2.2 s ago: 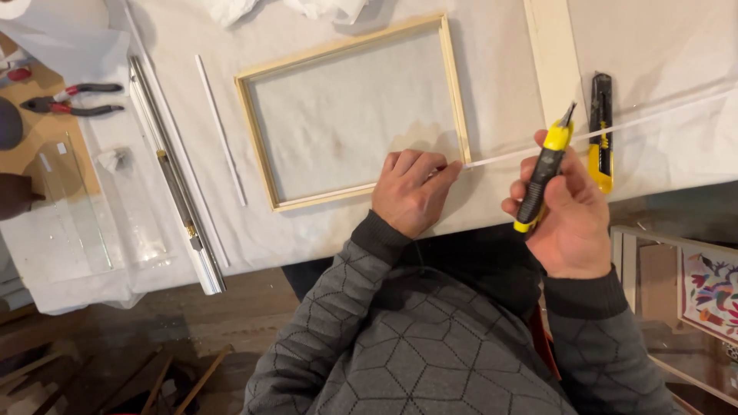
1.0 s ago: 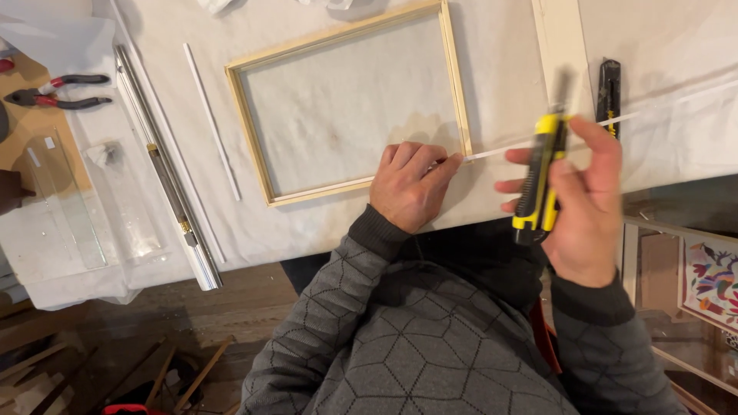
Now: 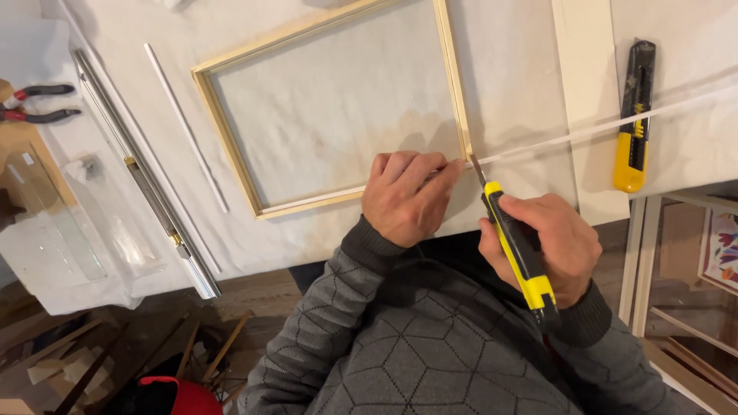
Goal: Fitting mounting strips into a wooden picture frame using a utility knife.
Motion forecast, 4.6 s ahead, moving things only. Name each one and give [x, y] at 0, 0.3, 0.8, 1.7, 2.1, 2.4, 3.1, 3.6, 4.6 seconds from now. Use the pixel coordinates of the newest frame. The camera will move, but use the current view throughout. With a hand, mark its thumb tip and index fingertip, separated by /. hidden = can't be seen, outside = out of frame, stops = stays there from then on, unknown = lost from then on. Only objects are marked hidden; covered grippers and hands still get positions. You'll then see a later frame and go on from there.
black and yellow utility knife with extended blade: [518, 244] [503, 240] [496, 236] [496, 240] [498, 239] [498, 240] [495, 239] [494, 239] [485, 242]
thin white mounting strip: [507, 153] [503, 154] [511, 152] [490, 156] [487, 159] [488, 159] [487, 158] [486, 160] [571, 148]
left hand: [442, 184]/[462, 159] [444, 181]/[462, 157] [447, 175]/[468, 152] [451, 172]/[454, 157] [450, 170]/[453, 158] [449, 172]/[454, 158] [449, 175]/[454, 159] [449, 176]/[454, 159] [447, 182]/[452, 165]
right hand: [484, 219]/[507, 198] [477, 218]/[498, 197] [474, 214]/[492, 192] [472, 214]/[491, 195] [474, 215]/[494, 198] [475, 214]/[494, 197] [473, 214]/[495, 199] [473, 213]/[495, 200] [467, 217]/[486, 207]

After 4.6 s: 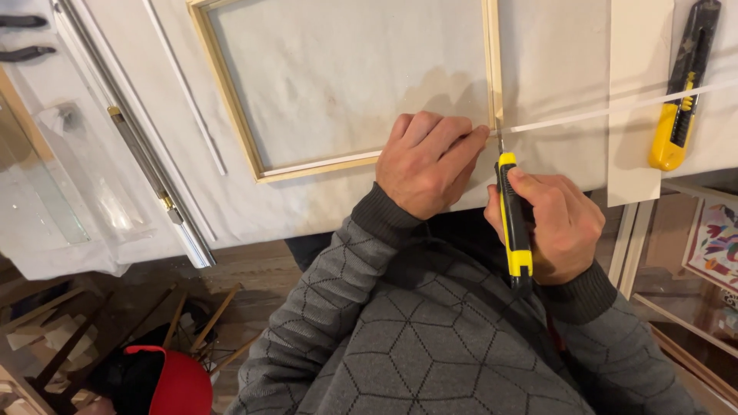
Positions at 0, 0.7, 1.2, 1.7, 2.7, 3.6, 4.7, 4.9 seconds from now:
black and yellow utility knife with extended blade: [513, 216] [522, 218] [610, 177] [601, 147] [648, 133] [648, 147] [555, 167] [556, 167]
thin white mounting strip: [617, 110] [617, 110] [641, 110] [656, 108] [613, 97] hidden [656, 107] [655, 107]
thin white mounting strip: [369, 154] [371, 156] [373, 156] [374, 156] [373, 148] [361, 37] outside outside
left hand: [476, 147]/[486, 128] [476, 149]/[485, 134] [477, 149]/[487, 130] [478, 147]/[485, 133] [466, 155]/[484, 136] [483, 34]/[502, 13] outside outside
right hand: [493, 188]/[518, 176] [495, 192]/[522, 172] [559, 170]/[599, 125] [604, 131]/[578, 110] [649, 113]/[645, 95] [630, 122]/[645, 113] [548, 139]/[553, 132] [550, 137]/[553, 130]

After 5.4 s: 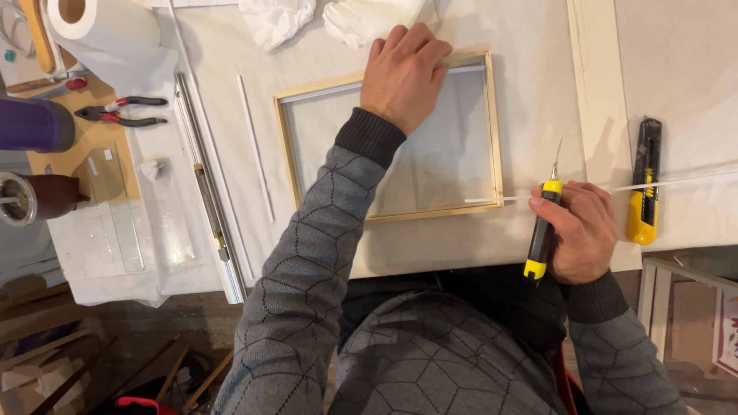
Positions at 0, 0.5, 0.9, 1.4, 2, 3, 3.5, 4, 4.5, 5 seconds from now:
black and yellow utility knife with extended blade: [544, 226] [543, 225] [546, 227] [504, 245] [567, 209] [539, 208] [550, 209] [541, 278] [520, 275] [521, 272]
thin white mounting strip: [618, 189] [616, 189] [622, 187] [578, 207] [480, 208] [494, 206] [516, 204] [511, 203] [518, 198] [520, 196]
left hand: [441, 66]/[444, 55] [447, 67]/[443, 75] [468, 143]/[464, 135] [432, 236]/[434, 225] [319, 225]/[320, 218] [401, 229]/[397, 221] [489, 218]/[492, 208] [490, 214]/[486, 207] [494, 207]/[493, 197] [496, 205]/[492, 195]
right hand: [540, 206]/[539, 198] [539, 206]/[539, 197] [541, 205]/[543, 197] [504, 231]/[480, 221] [570, 201]/[565, 177] [550, 201]/[535, 181] [540, 200]/[542, 179] [516, 255]/[534, 236] [501, 252]/[517, 231] [502, 251]/[519, 229]

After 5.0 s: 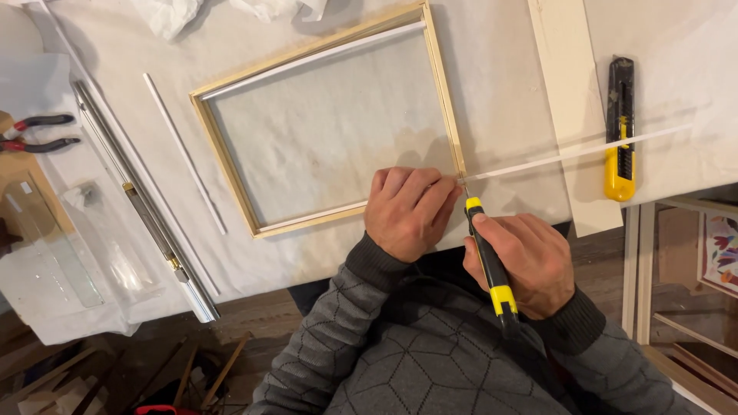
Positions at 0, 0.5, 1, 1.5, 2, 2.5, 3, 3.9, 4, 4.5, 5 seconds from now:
black and yellow utility knife with extended blade: [490, 261] [486, 256] [485, 255] [486, 256] [560, 171] [503, 69] [586, 161] outside [724, 259] [674, 212] [698, 267]
thin white mounting strip: [482, 175] [473, 176] [474, 176] [577, 166] [583, 167] [484, 96] [466, 96] stops
thin white mounting strip: hidden hidden hidden [351, 206] [350, 209] [350, 210] [349, 212] [451, 248] [481, 273] [471, 254] [468, 236]
long flat cream board: [573, 101] [573, 101] [573, 101] [573, 101] [573, 101] [573, 101] [573, 101] [573, 101] [573, 101] [585, 110] [546, 118]
left hand: [458, 187]/[452, 178] [455, 187]/[448, 179] [455, 190]/[448, 179] [454, 191]/[449, 184] [453, 194]/[445, 187] [449, 200]/[450, 186] [447, 199]/[452, 191] [549, 247]/[578, 237] [587, 249]/[613, 234] [551, 235]/[574, 217] [546, 220]/[577, 200]
right hand: [470, 238]/[483, 215] [466, 236]/[479, 217] [464, 234]/[477, 215] [465, 233]/[477, 218] [543, 179]/[531, 162] [468, 77]/[488, 53] [542, 164]/[563, 142] [697, 264]/[722, 234] [665, 255]/[682, 244] [610, 215]/[631, 206] [657, 268]/outside

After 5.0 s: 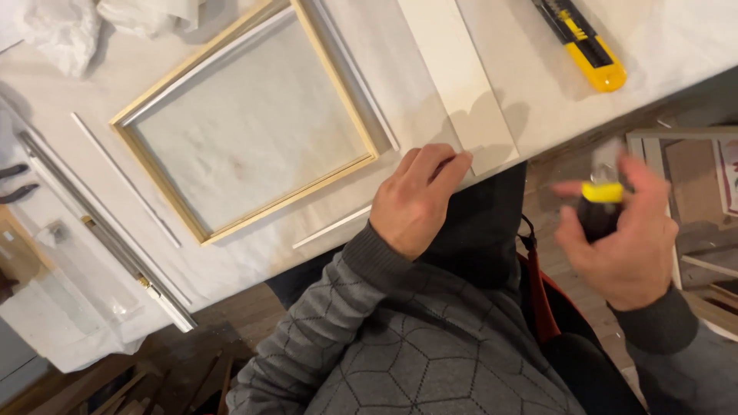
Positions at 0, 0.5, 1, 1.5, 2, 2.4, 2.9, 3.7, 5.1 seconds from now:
black and yellow utility knife with extended blade: [602, 198] [532, 195] [511, 195] [511, 195] [511, 194] [510, 192] [511, 190] [515, 198] [518, 196]
thin white mounting strip: [371, 209] [373, 203] [378, 200] [377, 201] [376, 198] [375, 198] [376, 201] [378, 223] [378, 218]
left hand: [448, 178]/[468, 152] [456, 172]/[480, 144] [457, 171]/[483, 139] [457, 171]/[481, 141] [460, 175]/[482, 139] [461, 175]/[483, 140] [460, 173]/[479, 139] [459, 184]/[482, 154] [461, 180]/[477, 149]
right hand: [566, 207]/[636, 149] [525, 207]/[534, 180] [507, 216]/[519, 180] [511, 216]/[523, 187] [511, 218]/[526, 196] [509, 216]/[527, 203] [511, 215]/[531, 205] [515, 217]/[538, 210] [515, 216]/[538, 207]

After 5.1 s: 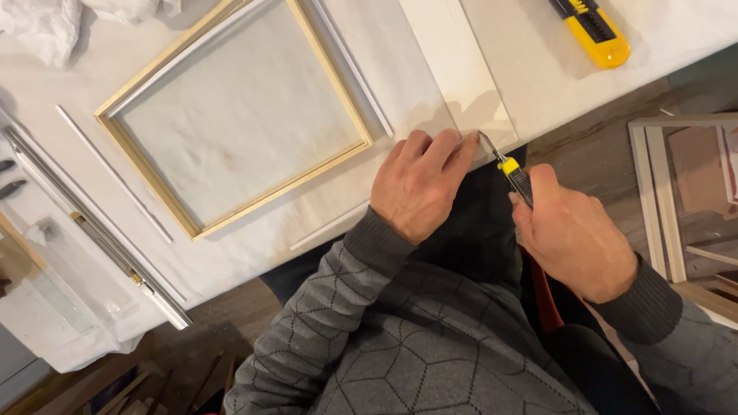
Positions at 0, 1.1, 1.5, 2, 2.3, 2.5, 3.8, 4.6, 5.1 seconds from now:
black and yellow utility knife with extended blade: [517, 179] [513, 176] [512, 180] [514, 183] [532, 189] [530, 187] [508, 186] [510, 188] [513, 196]
right hand: [514, 200]/[538, 190] [512, 202]/[536, 189] [514, 204]/[539, 196] [514, 205]/[539, 198] [522, 210]/[548, 196] [523, 204]/[545, 183] [503, 207]/[528, 199] [509, 217]/[535, 210] [510, 219]/[535, 212]

